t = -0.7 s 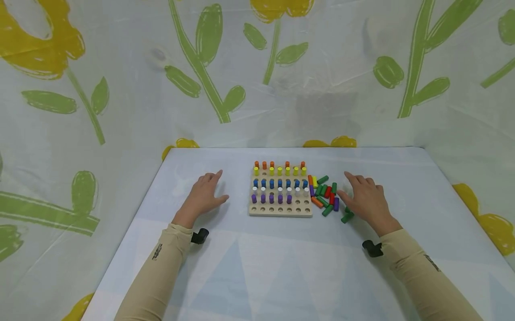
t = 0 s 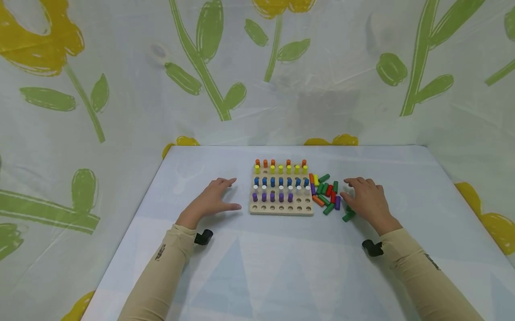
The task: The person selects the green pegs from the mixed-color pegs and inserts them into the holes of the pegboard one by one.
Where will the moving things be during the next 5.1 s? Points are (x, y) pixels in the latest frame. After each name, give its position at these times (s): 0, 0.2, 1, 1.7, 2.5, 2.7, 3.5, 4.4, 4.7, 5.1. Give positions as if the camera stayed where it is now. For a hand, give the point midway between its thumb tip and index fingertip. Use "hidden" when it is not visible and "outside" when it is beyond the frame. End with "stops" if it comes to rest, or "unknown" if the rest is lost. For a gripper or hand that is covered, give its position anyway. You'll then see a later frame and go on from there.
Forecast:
left hand: (237, 193) (240, 195) (248, 198) stops

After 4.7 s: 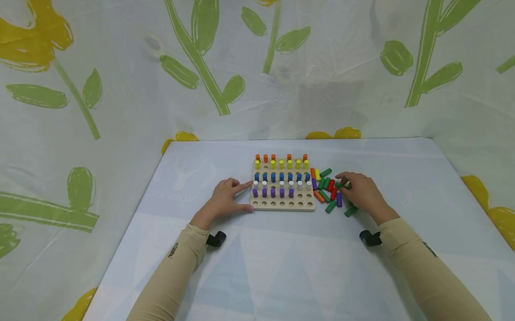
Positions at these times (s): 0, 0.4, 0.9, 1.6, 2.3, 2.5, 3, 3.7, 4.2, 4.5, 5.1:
green peg: (340, 185) (342, 183) (343, 181) (342, 180) (337, 184) (335, 185) (331, 187) (322, 191) (318, 193) (315, 193) (309, 194)
right hand: (337, 185) (340, 185) (341, 184) (339, 182) (335, 186) (333, 187) (329, 190) (319, 195) (315, 195) (312, 195) (304, 197)

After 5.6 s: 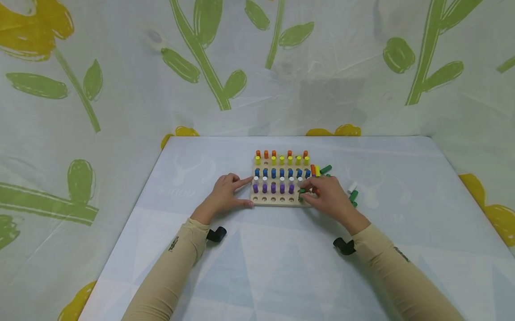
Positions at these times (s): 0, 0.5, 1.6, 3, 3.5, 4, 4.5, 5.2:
green peg: (303, 191) (298, 192) (285, 193) (269, 194) (264, 192) (258, 193) (256, 195) (255, 196)
right hand: (299, 193) (294, 196) (282, 196) (265, 196) (260, 196) (255, 196) stops

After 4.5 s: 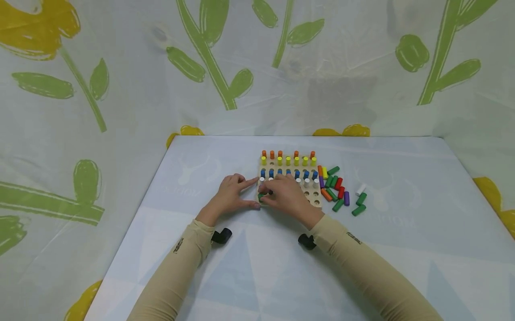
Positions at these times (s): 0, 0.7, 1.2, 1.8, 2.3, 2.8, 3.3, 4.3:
right hand: (259, 198) (261, 196) (266, 198) (272, 198) (276, 199) (282, 199) (287, 200) (297, 199)

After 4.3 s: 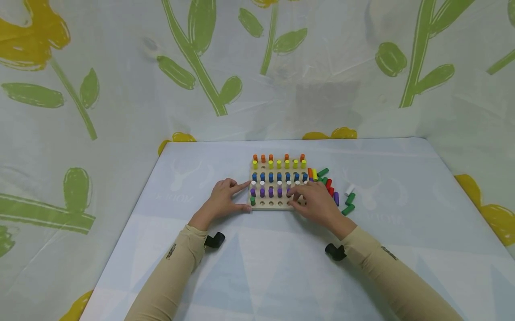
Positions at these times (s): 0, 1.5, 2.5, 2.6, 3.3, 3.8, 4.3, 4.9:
right hand: (287, 201) (303, 198) (313, 193) (313, 192) (319, 193) stops

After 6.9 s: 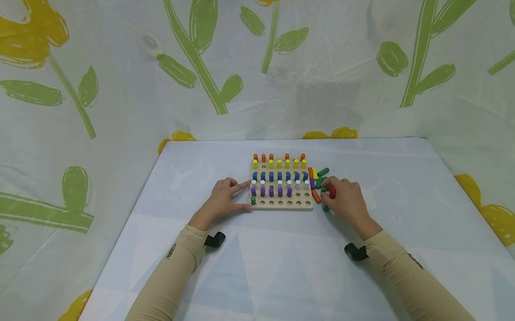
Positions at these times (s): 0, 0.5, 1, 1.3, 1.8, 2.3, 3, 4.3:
green peg: (324, 189) (322, 190) (319, 190) (318, 191) (315, 192) (311, 193) (307, 194) (298, 195)
right hand: (323, 191) (319, 192) (317, 193) (316, 194) (312, 194) (307, 195) (303, 197) (292, 200)

